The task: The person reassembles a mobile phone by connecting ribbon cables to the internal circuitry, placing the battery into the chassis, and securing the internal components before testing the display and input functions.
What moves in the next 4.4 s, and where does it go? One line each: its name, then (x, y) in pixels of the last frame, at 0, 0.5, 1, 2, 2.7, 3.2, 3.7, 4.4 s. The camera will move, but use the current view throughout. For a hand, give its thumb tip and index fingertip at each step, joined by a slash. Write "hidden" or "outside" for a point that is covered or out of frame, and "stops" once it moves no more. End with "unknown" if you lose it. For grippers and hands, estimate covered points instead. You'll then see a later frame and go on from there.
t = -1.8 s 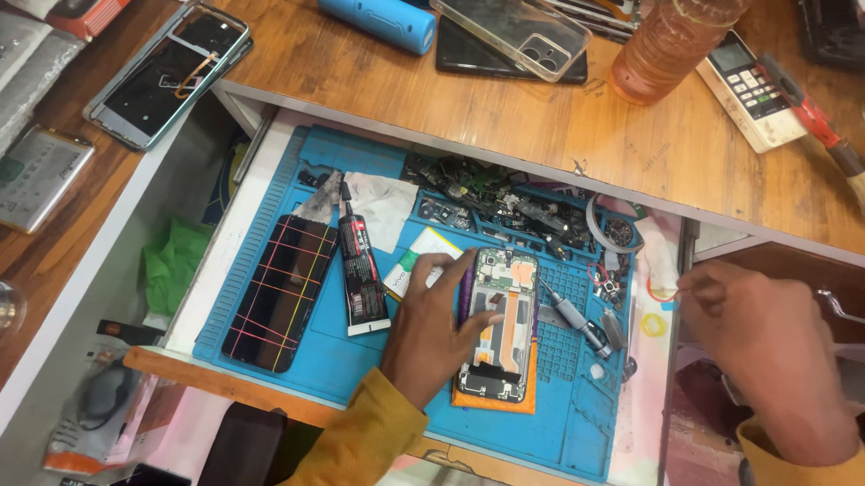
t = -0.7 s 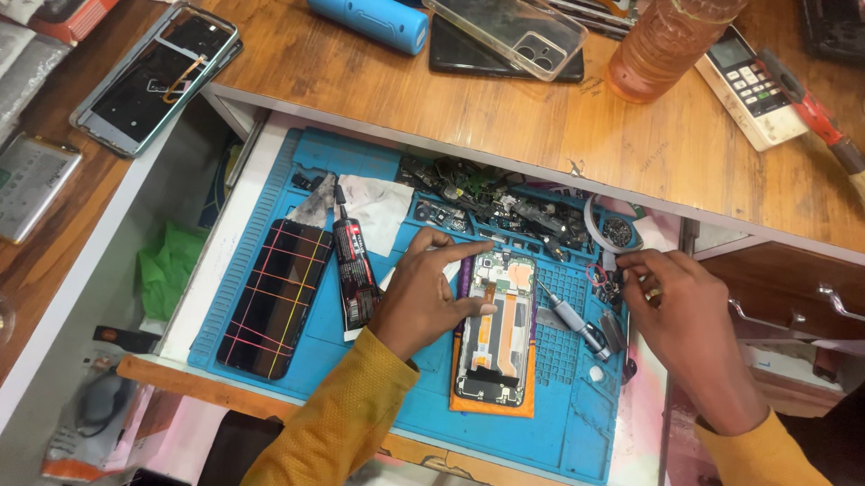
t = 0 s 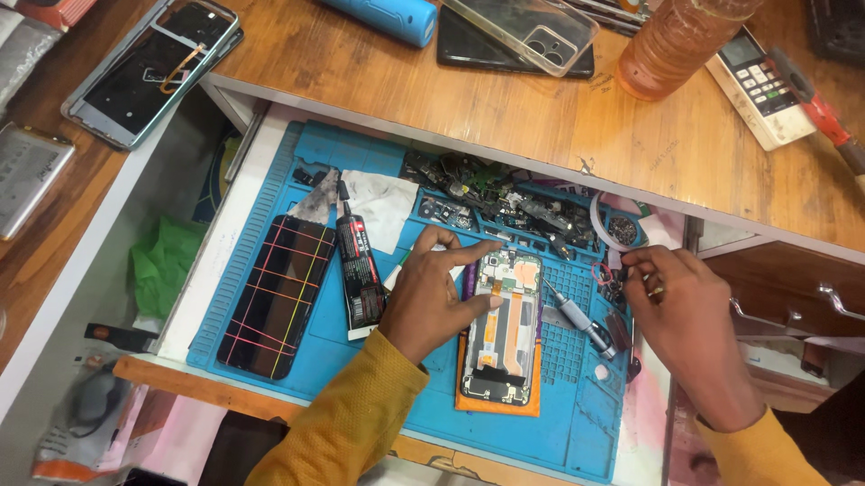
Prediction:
right hand: (634, 277)/(631, 257) (509, 302)/(507, 282) (517, 307)/(506, 282) (545, 306)/(511, 283) (554, 303)/(509, 281) (552, 308)/(500, 280) (541, 308)/(508, 285) (537, 299)/(509, 273)

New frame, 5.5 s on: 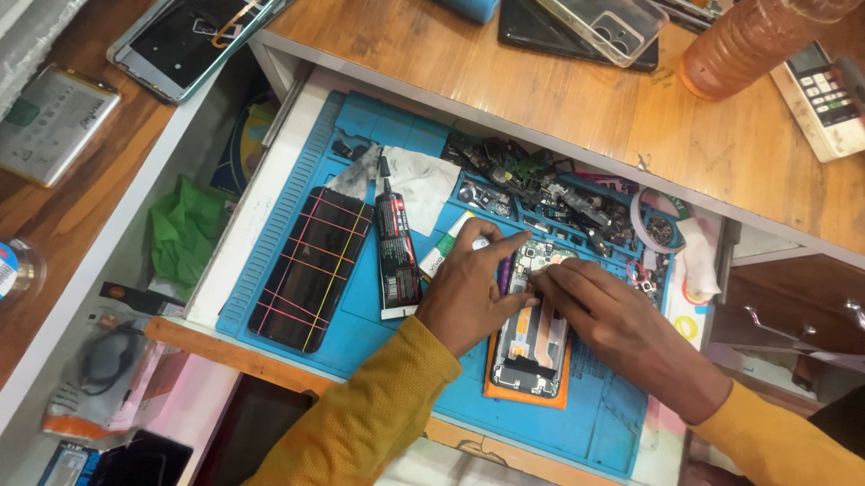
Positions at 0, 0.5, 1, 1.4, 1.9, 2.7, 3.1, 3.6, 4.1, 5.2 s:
white phone battery with green sticker: (445, 247) (445, 247) (445, 247) (445, 247) (445, 247) (445, 247) (445, 247) (445, 247) (480, 259) (462, 258)
left hand: (532, 305)/(528, 235) (533, 307)/(529, 234) (535, 300)/(533, 236) (528, 299)/(525, 240) (527, 293)/(525, 238) (534, 297)/(530, 244) (531, 292)/(528, 244) (537, 295)/(530, 230) (497, 284)/(489, 248) (533, 404)/(522, 376)
right hand: (572, 313)/(540, 274) (574, 296)/(547, 276) (578, 301)/(545, 278) (571, 291)/(547, 277) (568, 291)/(547, 273) (563, 292)/(553, 270) (562, 291)/(554, 267) (583, 287)/(574, 260) (576, 331)/(569, 293) (582, 332)/(555, 325)

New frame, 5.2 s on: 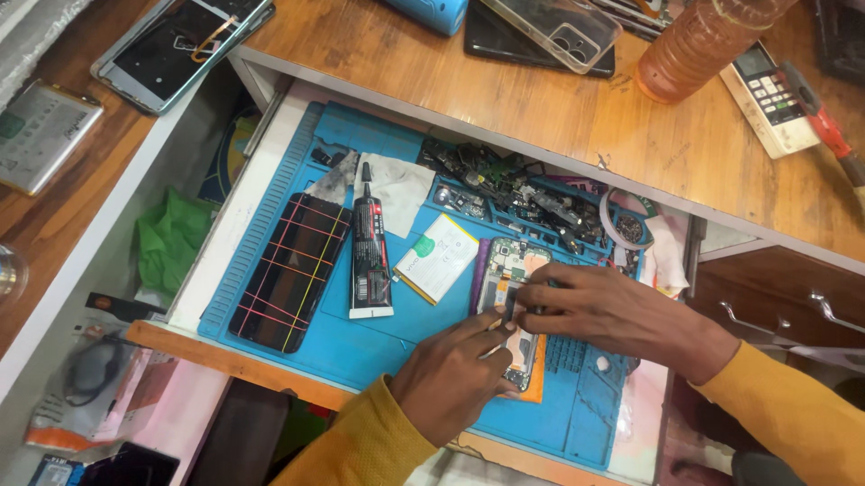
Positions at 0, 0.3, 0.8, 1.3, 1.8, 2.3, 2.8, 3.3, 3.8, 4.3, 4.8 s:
white phone battery with green sticker: (437, 257) (437, 257) (443, 250) (503, 279) (589, 314) (520, 329) (510, 326) stops
left hand: (508, 394)/(497, 368) (510, 396)/(502, 367) (454, 277)/(428, 224) (517, 301)/(505, 261) (508, 315)/(501, 281) (483, 327)/(483, 291) (481, 328)/(483, 305) (520, 377)/(509, 300) (491, 390)/(502, 365) (486, 383)/(514, 338) (486, 389)/(511, 346)
right hand: (553, 324)/(528, 318) (571, 337)/(545, 320) (568, 350)/(544, 322) (566, 321)/(564, 275) (621, 332)/(610, 303) (552, 343)/(555, 314) (538, 343)/(538, 317) (550, 345)/(539, 327) (570, 348)/(549, 336) (575, 357)/(552, 330) (568, 346)/(542, 320)

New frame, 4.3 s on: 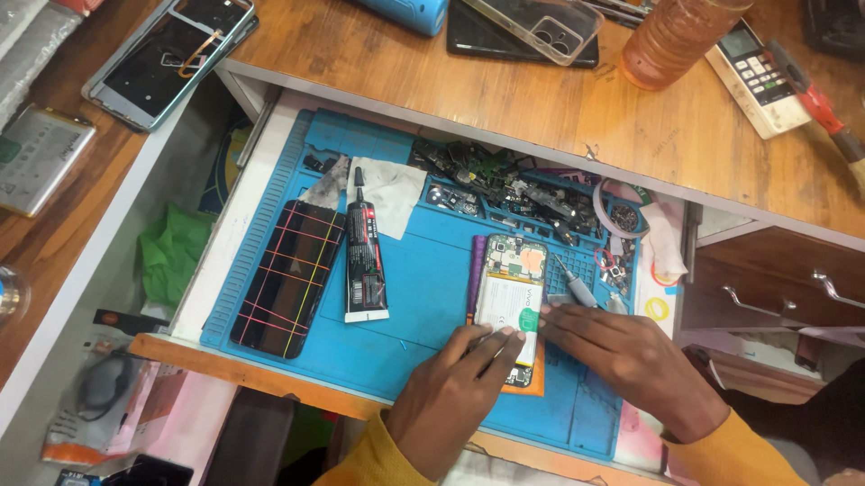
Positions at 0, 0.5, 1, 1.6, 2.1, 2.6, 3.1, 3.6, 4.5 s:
opened smartphone with RF-branded black display: (508, 311) (507, 313) (514, 313) (516, 312) (515, 312) (515, 310) (514, 314) (517, 318) (580, 386)
left hand: (485, 380)/(512, 334) (487, 386)/(509, 341) (491, 387)/(516, 334) (490, 364)/(506, 314) (498, 381)/(506, 314) (490, 362)/(504, 313) (495, 367)/(501, 297) (468, 338)/(474, 287) (578, 395)/(600, 341)
right hand: (575, 350)/(550, 324) (567, 339)/(540, 314) (570, 340)/(532, 299) (588, 309)/(543, 284) (592, 306)/(550, 281) (577, 319)/(549, 280) (547, 337)/(563, 288) (484, 365)/(543, 304) (585, 443)/(581, 397)

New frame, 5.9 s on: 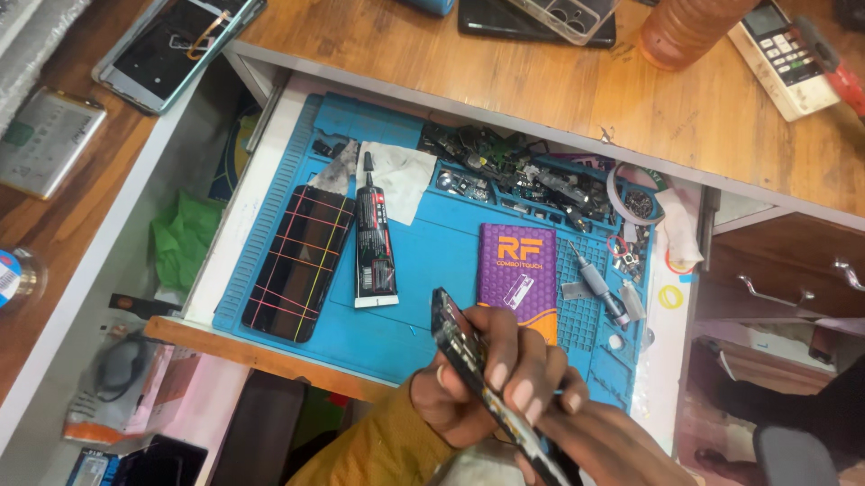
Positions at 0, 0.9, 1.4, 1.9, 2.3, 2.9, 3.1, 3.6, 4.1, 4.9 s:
opened smartphone with RF-branded black display: (500, 396) (508, 374) (510, 375) (513, 377) stops
left hand: (445, 372)/(489, 377) (507, 319)/(521, 319) (513, 323)/(525, 331) (523, 330)/(536, 337) stops
right hand: (541, 457)/(535, 396) (553, 384)/(541, 376) (552, 395)/(546, 386) (557, 401)/(559, 392) (554, 399)/(555, 390) stops

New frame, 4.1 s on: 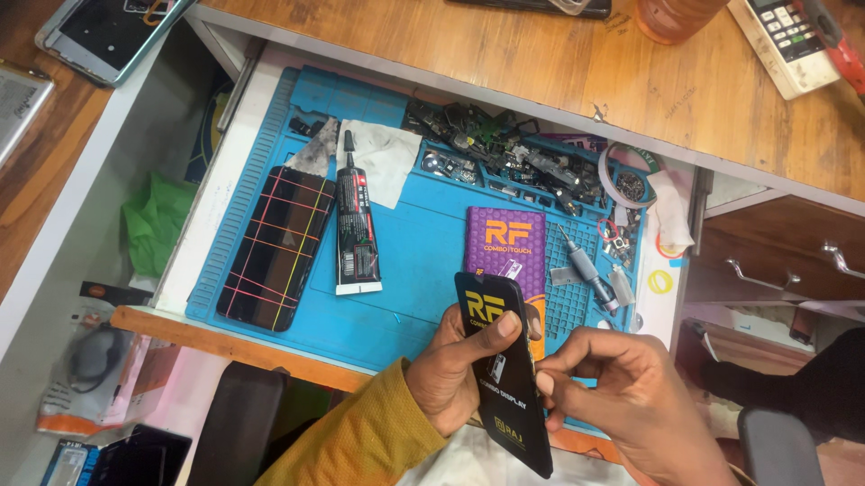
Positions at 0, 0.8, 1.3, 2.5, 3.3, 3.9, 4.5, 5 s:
opened smartphone with RF-branded black display: (504, 373) (504, 372) (505, 373) (471, 321) (456, 316) (476, 323) (496, 349) (500, 359)
yellow rubber band: (660, 281) (660, 281) (660, 281) (660, 281) (660, 281) (660, 281) (543, 329) (596, 378)
left hand: (511, 318)/(523, 328) (510, 316)/(525, 325) (510, 315)/(524, 324) (441, 265)/(457, 263) (442, 262)/(468, 264) (495, 281)/(449, 221) (541, 335)/(540, 334) (540, 364)/(544, 354)
right hand: (544, 389)/(549, 384) (544, 388)/(549, 383) (545, 387)/(550, 382) (488, 384)/(513, 294) (594, 350)/(570, 312) (684, 289)/(689, 273) (558, 350)/(556, 336) (743, 377)/(688, 336)

